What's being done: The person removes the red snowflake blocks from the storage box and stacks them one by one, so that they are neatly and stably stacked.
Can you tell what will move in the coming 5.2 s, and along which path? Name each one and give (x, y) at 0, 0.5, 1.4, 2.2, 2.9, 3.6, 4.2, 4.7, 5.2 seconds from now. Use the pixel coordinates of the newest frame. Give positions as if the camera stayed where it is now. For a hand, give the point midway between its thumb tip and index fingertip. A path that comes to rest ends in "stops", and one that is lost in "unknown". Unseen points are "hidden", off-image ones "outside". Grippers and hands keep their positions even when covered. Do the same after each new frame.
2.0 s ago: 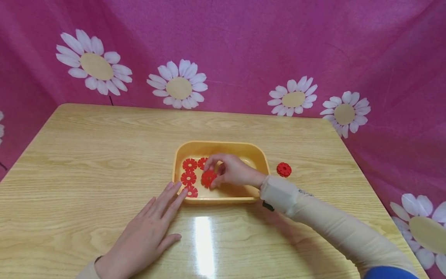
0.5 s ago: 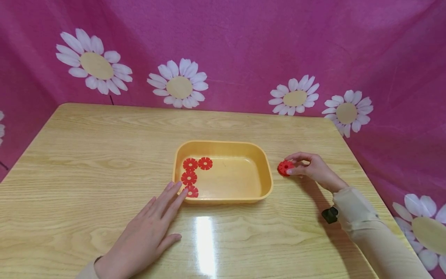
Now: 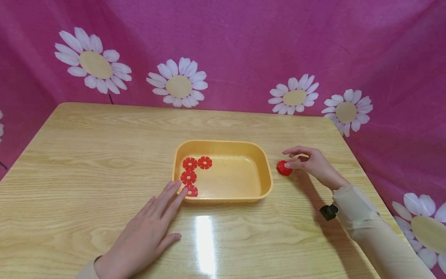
red snowflake block: (205, 163) (205, 163) (205, 163) (208, 164) (208, 174) (211, 177) (264, 148) (290, 165) (285, 166)
right hand: (284, 157) (252, 148) (209, 152) (209, 165) (209, 174) (210, 175) (262, 149) (286, 162) (282, 163)

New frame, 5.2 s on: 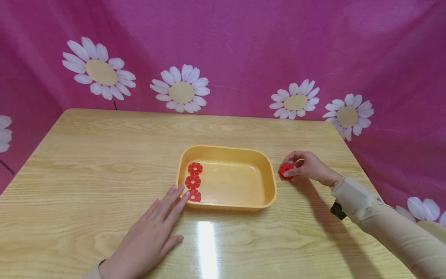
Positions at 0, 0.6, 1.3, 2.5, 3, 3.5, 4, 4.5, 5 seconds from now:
red snowflake block: (194, 197) (194, 197) (194, 197) (194, 194) (201, 186) (244, 161) (286, 165) (286, 170) (286, 170)
right hand: (284, 167) (277, 156) (205, 182) (196, 192) (206, 183) (247, 160) (288, 162) (289, 166) (282, 158)

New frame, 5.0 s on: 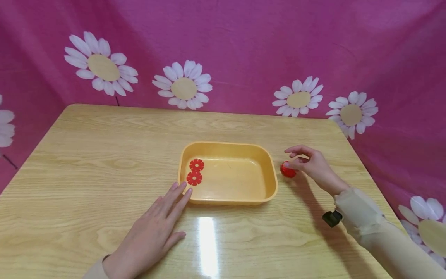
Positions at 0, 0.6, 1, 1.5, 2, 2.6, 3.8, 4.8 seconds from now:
red snowflake block: (194, 178) (194, 178) (194, 178) (194, 178) (194, 179) (195, 180) (284, 154) (290, 168)
right hand: (285, 156) (229, 158) (211, 168) (197, 176) (198, 177) (199, 177) (284, 152) (292, 161)

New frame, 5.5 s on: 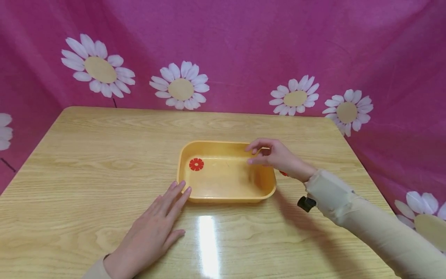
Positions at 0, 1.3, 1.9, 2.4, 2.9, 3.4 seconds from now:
red snowflake block: (197, 164) (199, 165) (198, 176) (198, 170) (244, 145) (289, 159)
right hand: (249, 156) (201, 165) (201, 174) (202, 167) (246, 144) (289, 155)

